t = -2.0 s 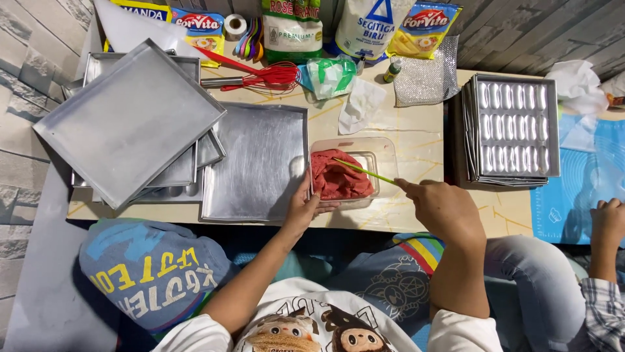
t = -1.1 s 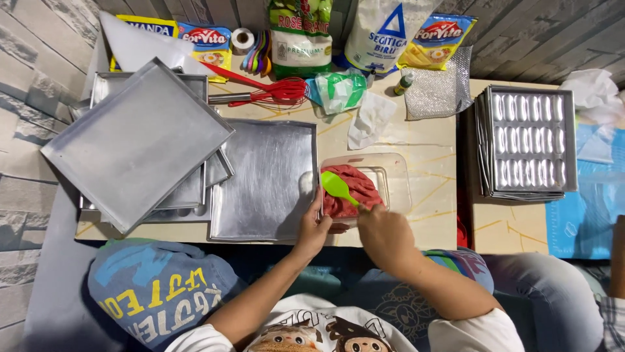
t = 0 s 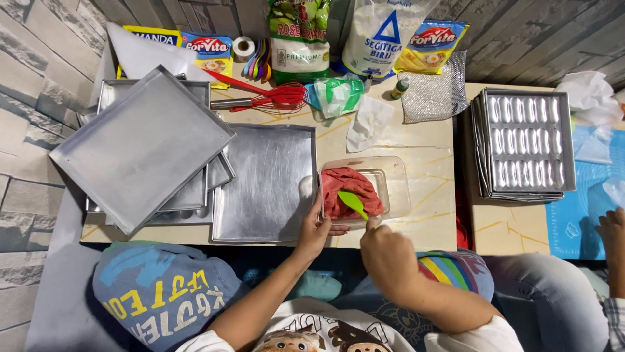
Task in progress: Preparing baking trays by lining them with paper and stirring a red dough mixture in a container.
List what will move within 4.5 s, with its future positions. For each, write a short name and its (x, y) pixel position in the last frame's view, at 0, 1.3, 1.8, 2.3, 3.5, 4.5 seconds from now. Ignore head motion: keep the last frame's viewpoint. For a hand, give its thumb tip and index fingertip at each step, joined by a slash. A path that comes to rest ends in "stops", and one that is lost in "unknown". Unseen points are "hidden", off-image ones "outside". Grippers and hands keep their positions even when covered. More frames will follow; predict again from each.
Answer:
green silicone spatula: (358, 209) (368, 189) (407, 195) (377, 199) (366, 207) (377, 202)
right hand: (375, 231)/(379, 237) (403, 199)/(395, 193) (467, 216)/(451, 205) (419, 220)/(413, 222) (384, 226)/(383, 227) (410, 219)/(400, 213)

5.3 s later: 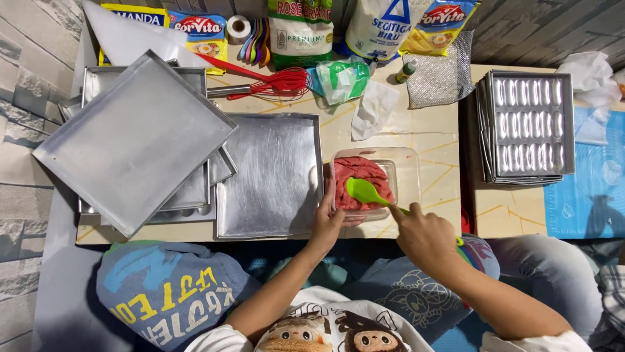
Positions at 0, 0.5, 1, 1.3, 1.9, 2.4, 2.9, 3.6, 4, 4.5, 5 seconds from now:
green silicone spatula: (374, 198) (379, 188) (378, 207) (366, 197) (383, 200) (356, 189) (365, 201) (400, 177) (380, 189) (374, 197) (367, 199)
right hand: (409, 235)/(393, 209) (418, 206)/(404, 195) (406, 237)/(394, 219) (385, 211)/(384, 212) (423, 217)/(409, 211) (391, 209)/(377, 203) (397, 227)/(386, 216) (421, 202)/(414, 189) (399, 230)/(392, 203) (405, 239)/(387, 215) (396, 231)/(387, 220)

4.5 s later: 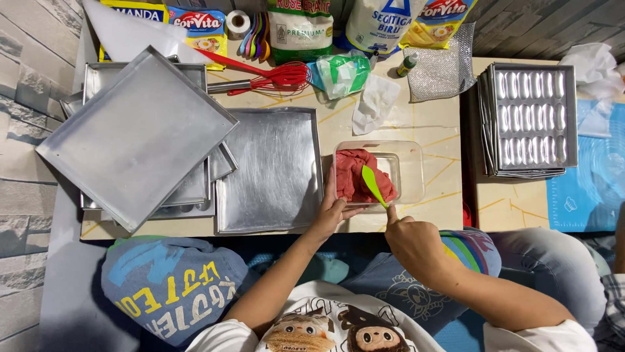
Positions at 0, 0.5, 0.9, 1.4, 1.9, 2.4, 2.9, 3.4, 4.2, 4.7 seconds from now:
green silicone spatula: (376, 191) (368, 193) (363, 188) (400, 175) (362, 177) (375, 168) (368, 180) (356, 174) (365, 189) (375, 178)
right hand: (407, 232)/(389, 209) (397, 224)/(388, 213) (378, 218)/(374, 212) (440, 198)/(426, 188) (373, 198)/(372, 197) (406, 180)/(398, 176) (394, 203)/(381, 198) (375, 194)/(373, 189) (395, 208)/(386, 206) (401, 205)/(384, 185)

